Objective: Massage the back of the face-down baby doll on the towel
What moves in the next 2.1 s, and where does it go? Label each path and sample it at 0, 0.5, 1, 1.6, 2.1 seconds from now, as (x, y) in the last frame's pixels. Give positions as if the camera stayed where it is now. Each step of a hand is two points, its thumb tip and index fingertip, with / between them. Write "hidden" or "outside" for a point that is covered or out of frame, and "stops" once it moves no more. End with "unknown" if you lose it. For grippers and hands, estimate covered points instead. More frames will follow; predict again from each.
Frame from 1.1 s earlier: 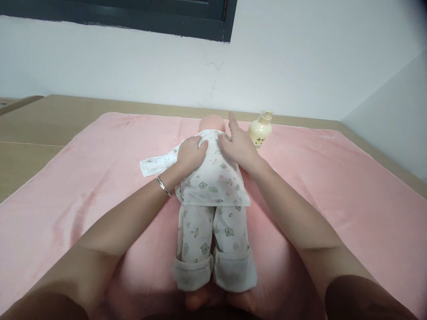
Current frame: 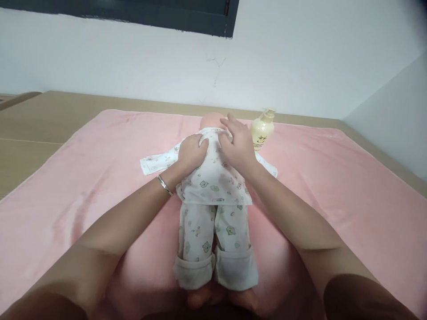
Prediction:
left hand: (206, 139)/(207, 146) (206, 139)/(206, 146) (199, 126)/(201, 124) (252, 81)/(260, 101) (250, 80)/(249, 96)
right hand: (221, 135)/(217, 123) (212, 145)/(208, 134) (272, 105)/(277, 84) (262, 118)/(264, 98) (262, 117)/(256, 110)

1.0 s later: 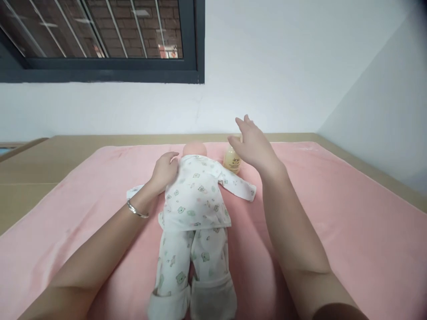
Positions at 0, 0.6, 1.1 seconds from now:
left hand: (178, 156)/(182, 153) (218, 117)/(231, 129) (213, 118)/(220, 127)
right hand: (232, 136)/(235, 118) (232, 144)/(232, 127) (231, 144)/(227, 138)

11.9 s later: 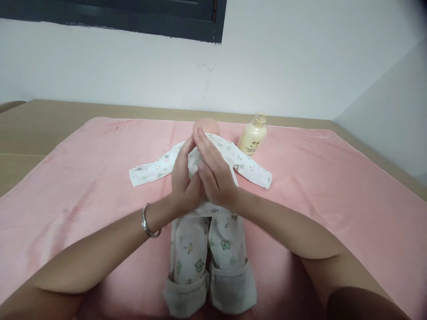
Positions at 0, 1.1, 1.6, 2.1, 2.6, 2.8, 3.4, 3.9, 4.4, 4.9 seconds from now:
left hand: (203, 162)/(196, 135) (194, 158)/(197, 147) (194, 158)/(198, 147) (193, 158)/(197, 147) (195, 160)/(200, 148) (195, 159)/(201, 148) (204, 152)/(203, 149) (203, 151)/(201, 152) (197, 149)/(201, 155) (199, 149)/(201, 158)
right hand: (199, 164)/(187, 139) (204, 155)/(211, 140) (207, 153)/(212, 139) (202, 161)/(201, 146) (206, 150)/(205, 139) (212, 147)/(217, 145) (210, 147)/(214, 148) (208, 154)/(211, 150) (205, 158)/(207, 151) (206, 158)/(211, 163)

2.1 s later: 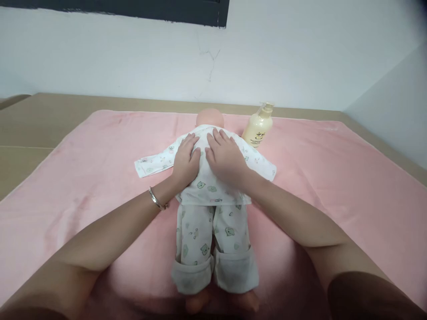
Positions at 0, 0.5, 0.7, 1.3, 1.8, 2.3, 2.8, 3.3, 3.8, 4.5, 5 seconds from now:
left hand: (197, 149)/(201, 138) (199, 151)/(204, 139) (199, 149)/(204, 139) (208, 142)/(207, 140) (207, 141)/(204, 143) (201, 140)/(204, 146) (203, 139)/(204, 149) (202, 140)/(201, 146) stops
right hand: (206, 151)/(205, 137) (210, 141)/(209, 130) (215, 138)/(221, 136) (214, 138)/(218, 139) (212, 144)/(215, 141) (209, 149)/(211, 142) (210, 148)/(215, 154) (209, 143)/(218, 130) (208, 143)/(218, 130) (207, 150)/(217, 139) (211, 141)/(216, 131)

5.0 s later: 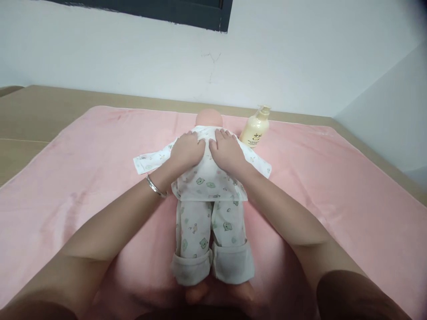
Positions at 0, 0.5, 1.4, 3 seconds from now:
left hand: (200, 140)/(200, 144) (203, 142)/(199, 141) (197, 137)/(200, 134) (247, 74)/(242, 83)
right hand: (211, 141)/(215, 131) (211, 139)/(217, 129) (213, 138)/(215, 115) (254, 104)/(256, 83)

